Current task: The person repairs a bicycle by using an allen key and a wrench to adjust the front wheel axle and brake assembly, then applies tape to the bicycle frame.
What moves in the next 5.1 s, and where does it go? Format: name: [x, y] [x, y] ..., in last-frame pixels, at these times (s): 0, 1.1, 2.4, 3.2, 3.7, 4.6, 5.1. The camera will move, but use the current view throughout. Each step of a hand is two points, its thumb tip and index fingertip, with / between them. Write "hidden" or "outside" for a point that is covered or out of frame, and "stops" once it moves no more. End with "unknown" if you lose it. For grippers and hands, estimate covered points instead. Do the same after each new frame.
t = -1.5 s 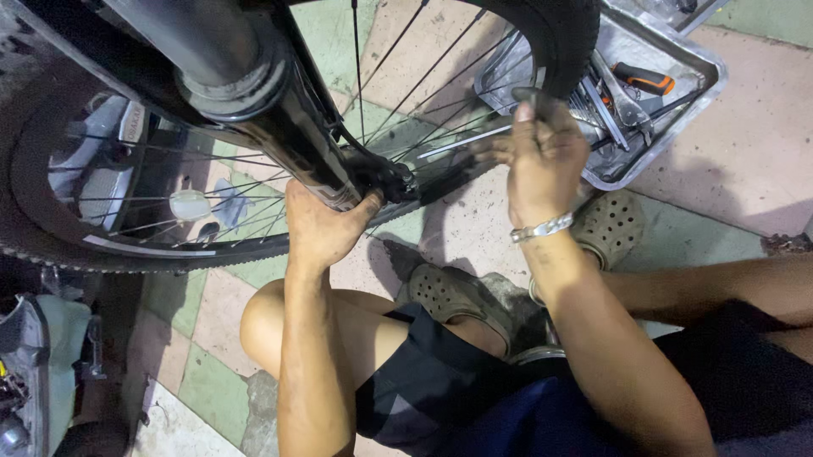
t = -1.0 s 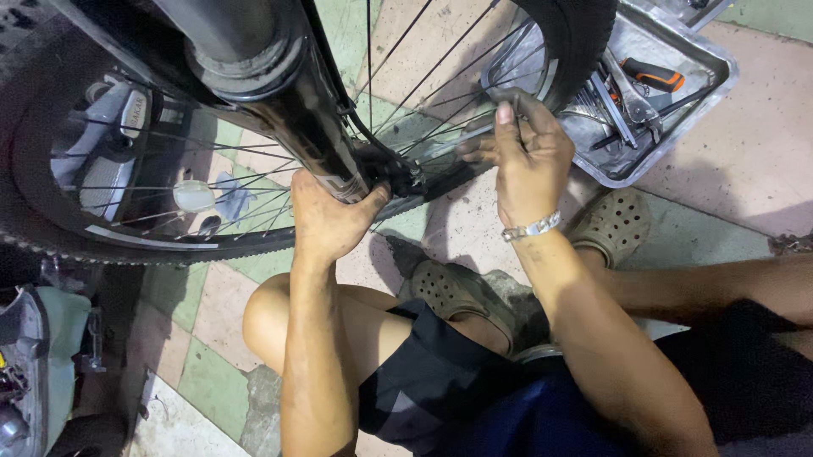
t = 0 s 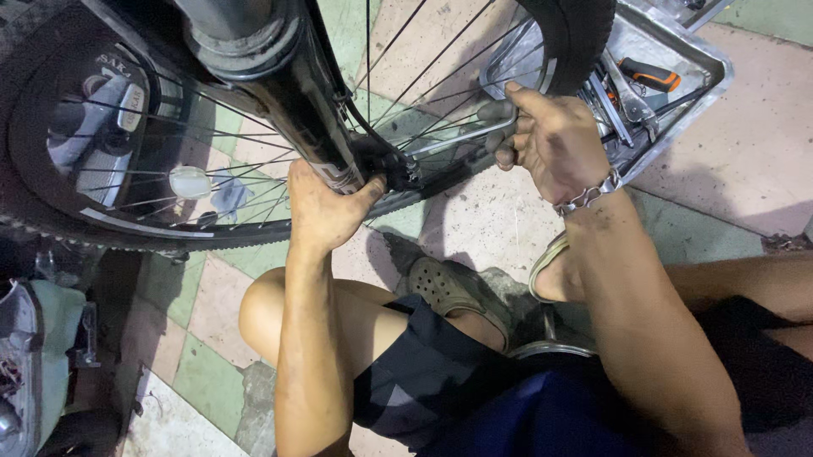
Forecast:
long silver allen key: [462, 137] [461, 134] [440, 223] [437, 205] [440, 225] stops
black mountain bicycle: [300, 112] [295, 114] [255, 130] [274, 135] [274, 138] [264, 139] [263, 137]
left hand: [379, 181]/[374, 157] [379, 183]/[374, 159] [369, 188]/[359, 166] [369, 196]/[356, 171] [367, 198]/[350, 172] [369, 195]/[352, 168] [371, 190]/[352, 167]
right hand: [514, 90]/[503, 106] [510, 91]/[496, 122] [429, 174]/[426, 182] [425, 181]/[430, 189] [429, 183]/[434, 154] [419, 176]/[439, 196] [423, 178]/[440, 187]

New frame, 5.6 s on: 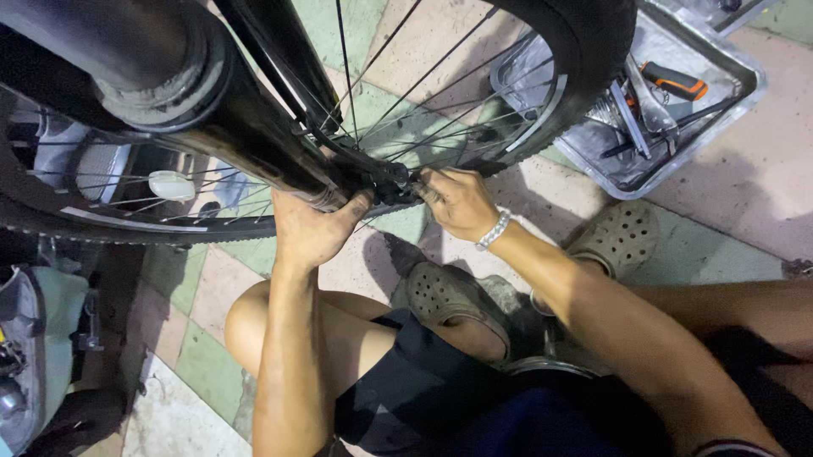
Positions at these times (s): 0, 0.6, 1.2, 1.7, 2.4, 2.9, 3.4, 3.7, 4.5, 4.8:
long silver allen key: [432, 193] [428, 207] [467, 178] [457, 174] [457, 176] [454, 178] [455, 164] [475, 181] [557, 251] [360, 448]
black mountain bicycle: [248, 142] [264, 128] [245, 118] [239, 129] [233, 132] [250, 128] [303, 110] [326, 93] [205, 157] [205, 157]
left hand: [367, 197]/[350, 175] [369, 199]/[358, 172] [369, 192]/[353, 172] [369, 198]/[352, 173] [364, 199]/[346, 172] [371, 203]/[357, 177] [371, 205]/[338, 164] [362, 199]/[321, 150] [411, 426]/[356, 343] outside
right hand: [425, 186]/[418, 179] [434, 205]/[432, 177] [499, 149]/[500, 142] [486, 157]/[489, 149] [516, 171]/[493, 150] [501, 144]/[488, 156] [505, 126]/[492, 135] [456, 192]/[468, 141] [544, 269]/[530, 221] [451, 334]/[433, 311]

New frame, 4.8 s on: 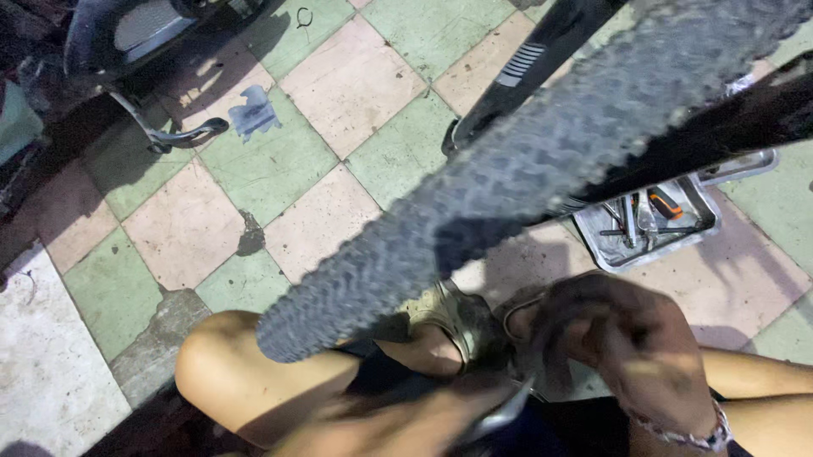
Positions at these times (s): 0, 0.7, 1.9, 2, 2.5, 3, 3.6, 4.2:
long silver allen key: [518, 400] [417, 74] [479, 98] [480, 99] [490, 98] [494, 108] [496, 125] [499, 123]
black mountain bicycle: [584, 127] [577, 168] [615, 154] [617, 146] [607, 128] [584, 127] stops
left hand: [486, 454]/[498, 365] [398, 49]/[412, 55] [480, 104]/[483, 104] [479, 108]/[482, 102] [489, 110]/[492, 95] [495, 119]/[499, 101] [502, 102]/[492, 112] [482, 122]/[497, 112]
right hand: [602, 345]/[559, 325] [523, 258]/[522, 241] [576, 233]/[577, 226] [581, 235]/[582, 229] [590, 243]/[596, 241] [559, 250]/[571, 234] [515, 267]/[555, 208] [523, 272]/[566, 211]

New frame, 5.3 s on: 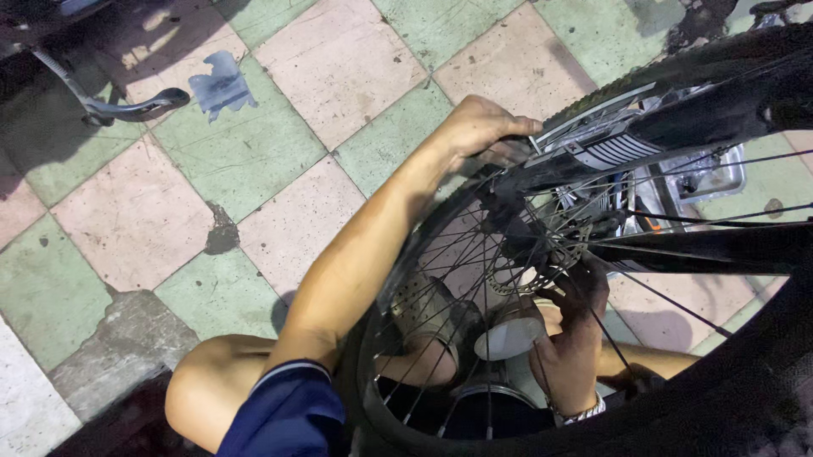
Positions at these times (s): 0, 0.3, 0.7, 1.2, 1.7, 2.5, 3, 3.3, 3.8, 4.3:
long silver allen key: [531, 142] [527, 130] [525, 152] hidden hidden outside outside outside hidden hidden
black mountain bicycle: [648, 193] [648, 193] [648, 193] [648, 193] [648, 193] [648, 193] [721, 153] outside outside outside
left hand: [533, 119]/[527, 131] [528, 142]/[522, 136] [536, 141]/[531, 134] [543, 126]/[531, 120] [488, 119]/[490, 116] outside outside outside unknown
right hand: [527, 314]/[586, 256] [525, 310]/[585, 255] [525, 309]/[587, 256] [523, 307]/[558, 259] [559, 239]/[578, 216] [543, 216]/[547, 201] [641, 316]/[646, 287] outside unknown

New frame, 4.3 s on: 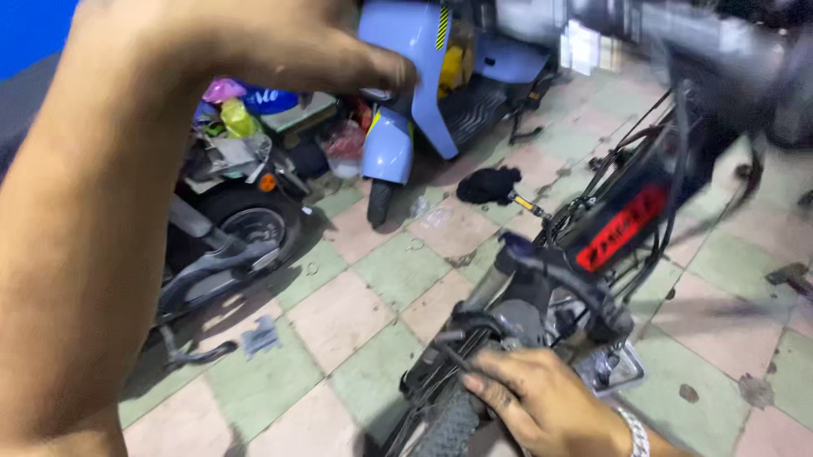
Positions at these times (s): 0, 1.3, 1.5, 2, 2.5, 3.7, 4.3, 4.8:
long silver allen key: [455, 355] [488, 268] [483, 270] [475, 271] [478, 253] [484, 287] [470, 309] [476, 343]
black mountain bicycle: [540, 298] [542, 239] [545, 228] [536, 233] [543, 228] [548, 215] [549, 198] hidden
right hand: [471, 389]/[478, 380] [487, 278]/[485, 309] [483, 280]/[499, 312] [476, 276]/[486, 311] [487, 266]/[484, 255] [481, 285]/[488, 285] [463, 306]/[473, 308] [472, 343]/[487, 353]

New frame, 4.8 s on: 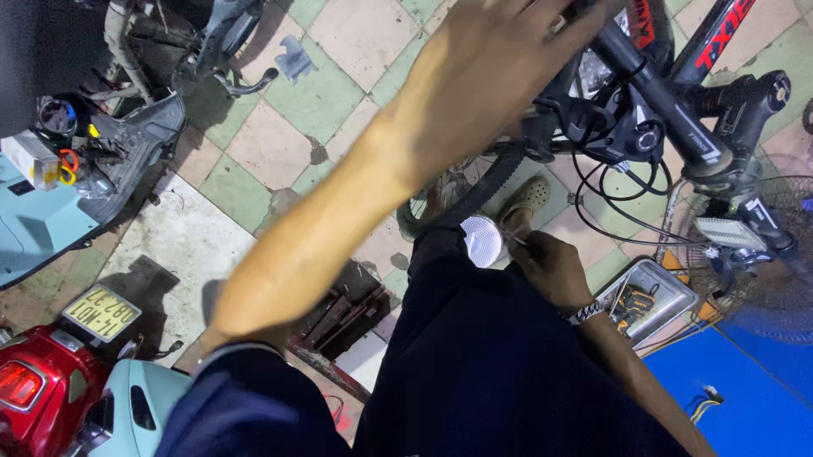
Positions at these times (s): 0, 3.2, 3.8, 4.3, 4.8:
long silver allen key: [518, 241] [523, 142] [502, 129] [496, 153] [491, 173]
black mountain bicycle: hidden [491, 107] [490, 130] stops
right hand: [516, 246]/[525, 244] [505, 141]/[506, 137] [511, 135]/[514, 124] [503, 151]/[500, 151] [498, 148]/[493, 149]

